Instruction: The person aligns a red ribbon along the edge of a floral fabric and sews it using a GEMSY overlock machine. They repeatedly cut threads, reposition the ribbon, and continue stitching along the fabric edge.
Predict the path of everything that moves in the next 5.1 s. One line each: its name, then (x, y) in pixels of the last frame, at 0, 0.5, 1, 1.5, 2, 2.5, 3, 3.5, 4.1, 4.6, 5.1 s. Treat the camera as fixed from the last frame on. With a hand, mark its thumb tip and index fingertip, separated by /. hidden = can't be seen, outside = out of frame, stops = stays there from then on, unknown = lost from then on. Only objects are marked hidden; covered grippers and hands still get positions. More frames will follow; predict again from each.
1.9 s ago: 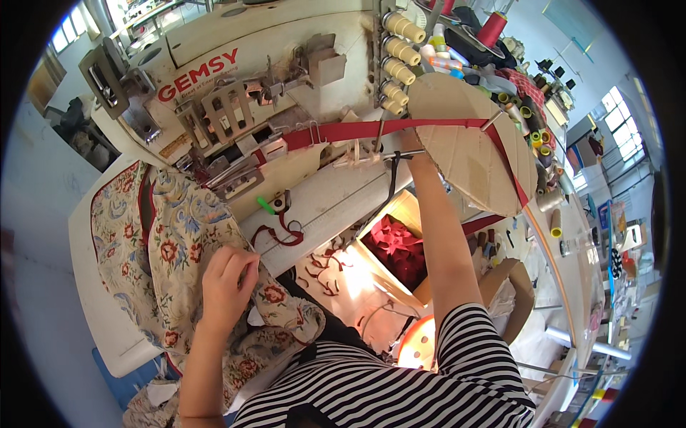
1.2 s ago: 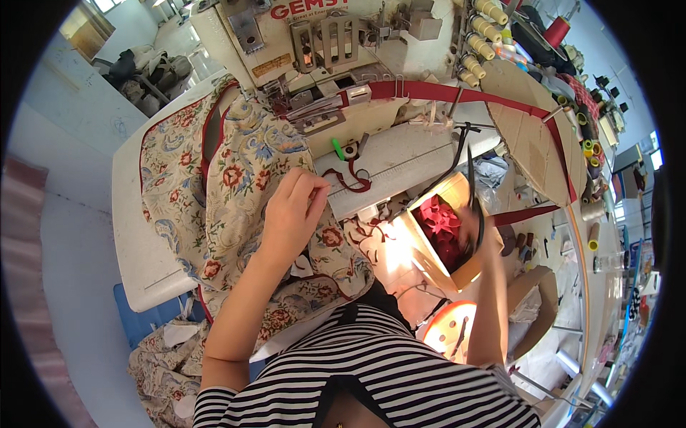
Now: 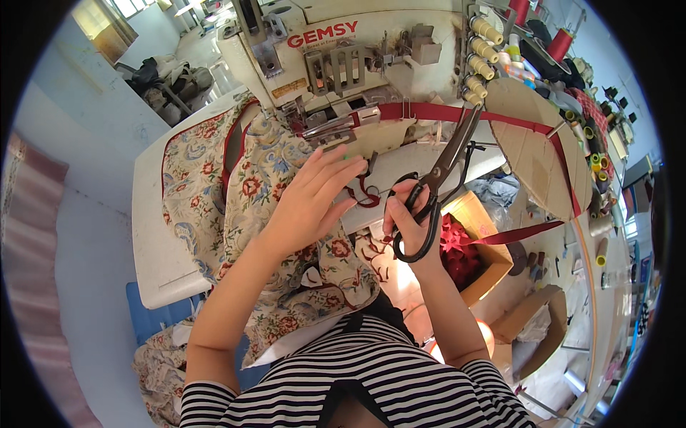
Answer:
black-handled scissors: (434, 179) (445, 202) (366, 261) (386, 252) (483, 158) (467, 148) stops
metal tweezers: hidden hidden hidden hidden hidden hidden (392, 151) (268, 232) (269, 232) (263, 232) (221, 210)
floral fabric vest with red trim: (260, 195) (260, 195) (260, 195) (260, 195) (260, 195) (260, 195) (260, 195) (260, 195) (260, 195) (260, 195) (264, 220)
left hand: (347, 198)/(355, 179) (335, 200)/(332, 197) (335, 196)/(330, 194) (333, 200)/(329, 197) (314, 212)/(311, 210) (303, 223)/(301, 219) (301, 221)/(305, 218) (269, 211)/(283, 213) (254, 216)/(284, 209) (273, 231)/(274, 212) (221, 224)/(222, 210)
right hand: (392, 201)/(396, 190) (420, 217)/(415, 209) (371, 273)/(343, 291) (384, 263)/(370, 283) (479, 172)/(496, 170) (454, 190)/(455, 181) (412, 145)/(411, 143) (326, 248)/(318, 216) (312, 209)/(309, 201) (332, 190)/(332, 185) (368, 161)/(365, 157)

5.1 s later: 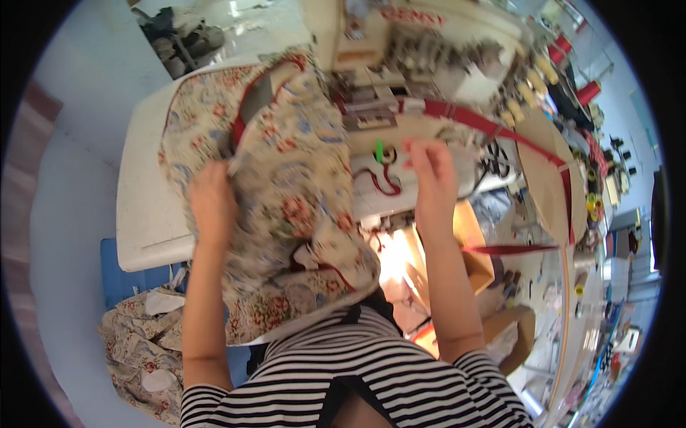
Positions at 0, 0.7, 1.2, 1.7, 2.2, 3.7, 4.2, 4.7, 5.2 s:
metal tweezers: (230, 168) (313, 160) (306, 126) (301, 97) (316, 64) (271, 81) (268, 90) (250, 145) (292, 155)
floral fabric vest with red trim: (273, 187) (253, 199) (255, 180) (252, 178) (269, 172) (261, 177) (264, 176) (245, 171) (245, 171)
left hand: (227, 184)/(231, 168) (301, 171)/(305, 129) (308, 124)/(312, 101) (296, 109)/(301, 90) (324, 69)/(313, 73) (273, 88)/(263, 85) (269, 97)/(263, 95) (271, 136)/(275, 136) (328, 155)/(328, 146)
right hand: (413, 149)/(409, 144) (409, 153)/(404, 150) (407, 155)/(403, 153) (404, 160)/(400, 158) (401, 163)/(398, 162) (363, 174)/(363, 170) (346, 183)/(346, 180) (346, 180)/(349, 176) (341, 155)/(342, 153)

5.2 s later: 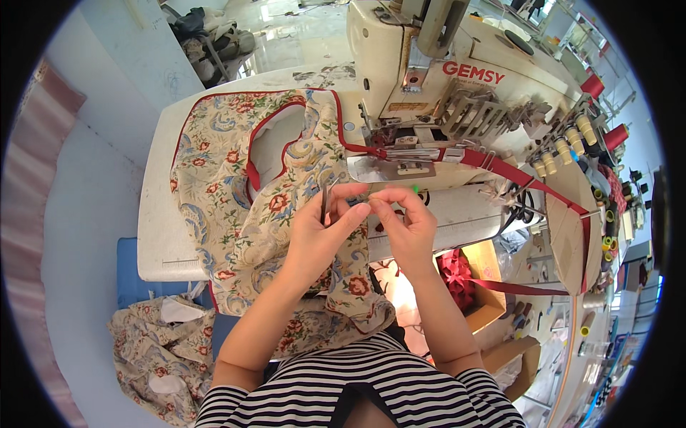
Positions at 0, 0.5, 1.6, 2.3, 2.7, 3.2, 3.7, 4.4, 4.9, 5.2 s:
metal tweezers: (325, 201) (304, 203) (306, 225) (346, 156) (346, 154) (365, 146) (362, 145) (362, 141) (353, 146) (344, 150)
left hand: (362, 206)/(361, 194) (322, 198)/(336, 203) (293, 223)/(315, 214) (360, 165)/(349, 156) (359, 160)/(347, 158) (372, 159)/(353, 154) (369, 154)/(354, 146) (363, 152)/(351, 144) (363, 154)/(351, 154) (353, 158)/(344, 156)
right hand: (374, 205)/(375, 202) (382, 205)/(386, 203) (333, 174)/(326, 175) (380, 191)/(372, 193) (416, 195)/(410, 194) (377, 198)/(368, 198) (372, 190)/(364, 192) (376, 187)/(368, 189) (422, 193)/(416, 192) (405, 191)/(401, 192)

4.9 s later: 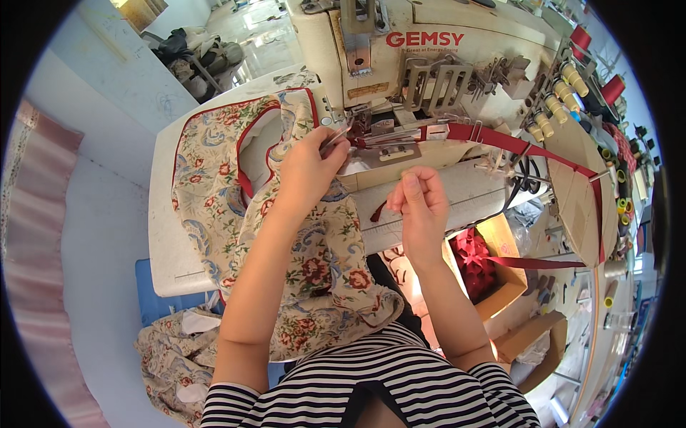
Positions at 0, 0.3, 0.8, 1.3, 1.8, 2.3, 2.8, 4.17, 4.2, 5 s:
metal tweezers: (334, 140) (325, 145) (322, 145) (311, 172) (298, 203) (285, 235) (294, 247) (314, 260) (315, 260) (316, 253)
left hand: (345, 146)/(335, 148) (335, 152)/(327, 151) (335, 150)/(328, 152) (331, 169)/(331, 171) (322, 231)/(321, 237) (306, 233)/(308, 238) (316, 247)/(320, 249) (337, 257)/(338, 259) stops
right hand: (407, 176)/(402, 177) (392, 177)/(389, 179) (377, 167)/(377, 158) (348, 176)/(357, 177) (382, 232)/(386, 232) (516, 188)/(521, 178) (522, 142)/(519, 135) (533, 133)/(528, 128) (533, 136)/(527, 130) (355, 240)/(346, 234)

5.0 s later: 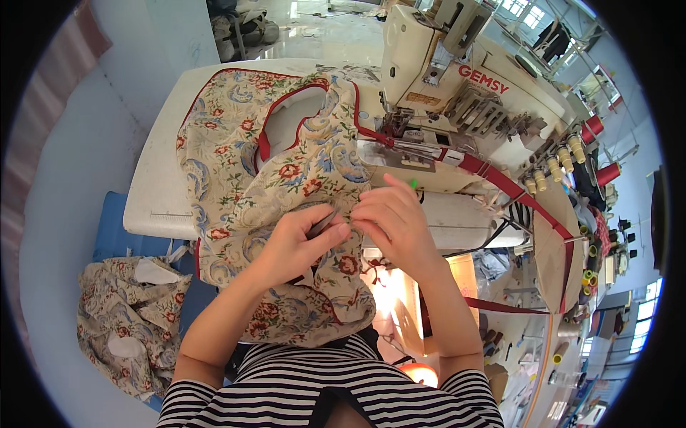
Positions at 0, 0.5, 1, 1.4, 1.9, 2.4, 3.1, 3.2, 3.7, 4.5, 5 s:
metal tweezers: (324, 223) (318, 207) (340, 193) (344, 180) (358, 184) (364, 187) (364, 182) (364, 180) (366, 184) (359, 179) (364, 144)
left hand: (347, 228)/(337, 237) (312, 205)/(333, 204) (362, 196)/(364, 186) (351, 182)/(360, 178) (351, 190)/(355, 188) (356, 191)/(355, 191) (355, 186)/(352, 192) (354, 185)/(351, 191) (356, 187)/(354, 194) (350, 182)/(345, 190) (360, 148)/(350, 155)
right hand: (363, 222)/(359, 213) (370, 197)/(375, 198) (369, 201)/(373, 197) (380, 196)/(381, 196) (380, 193)/(384, 195) (379, 194)/(385, 196) (382, 195)/(386, 192) (381, 195)/(386, 192) (380, 190)/(384, 190) (414, 176)/(417, 177) (395, 153)/(403, 159)

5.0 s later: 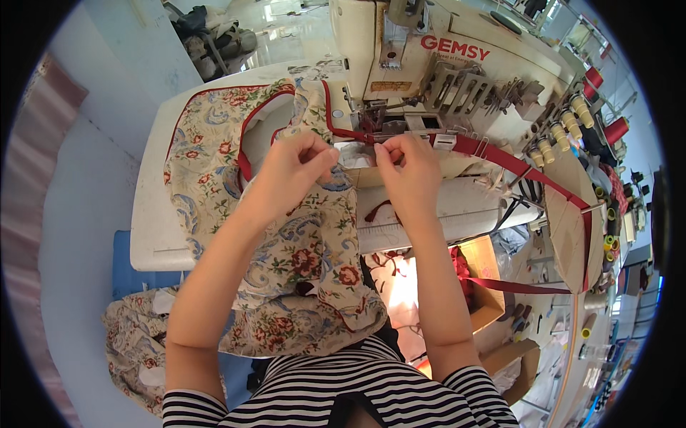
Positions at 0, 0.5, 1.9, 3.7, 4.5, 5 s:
metal tweezers: (340, 149) (355, 133) stops
left hand: (336, 154)/(328, 163) (347, 134)/(337, 140) (348, 132)/(335, 139) (348, 132)/(338, 141) (351, 133)/(334, 141) (351, 134)/(340, 139)

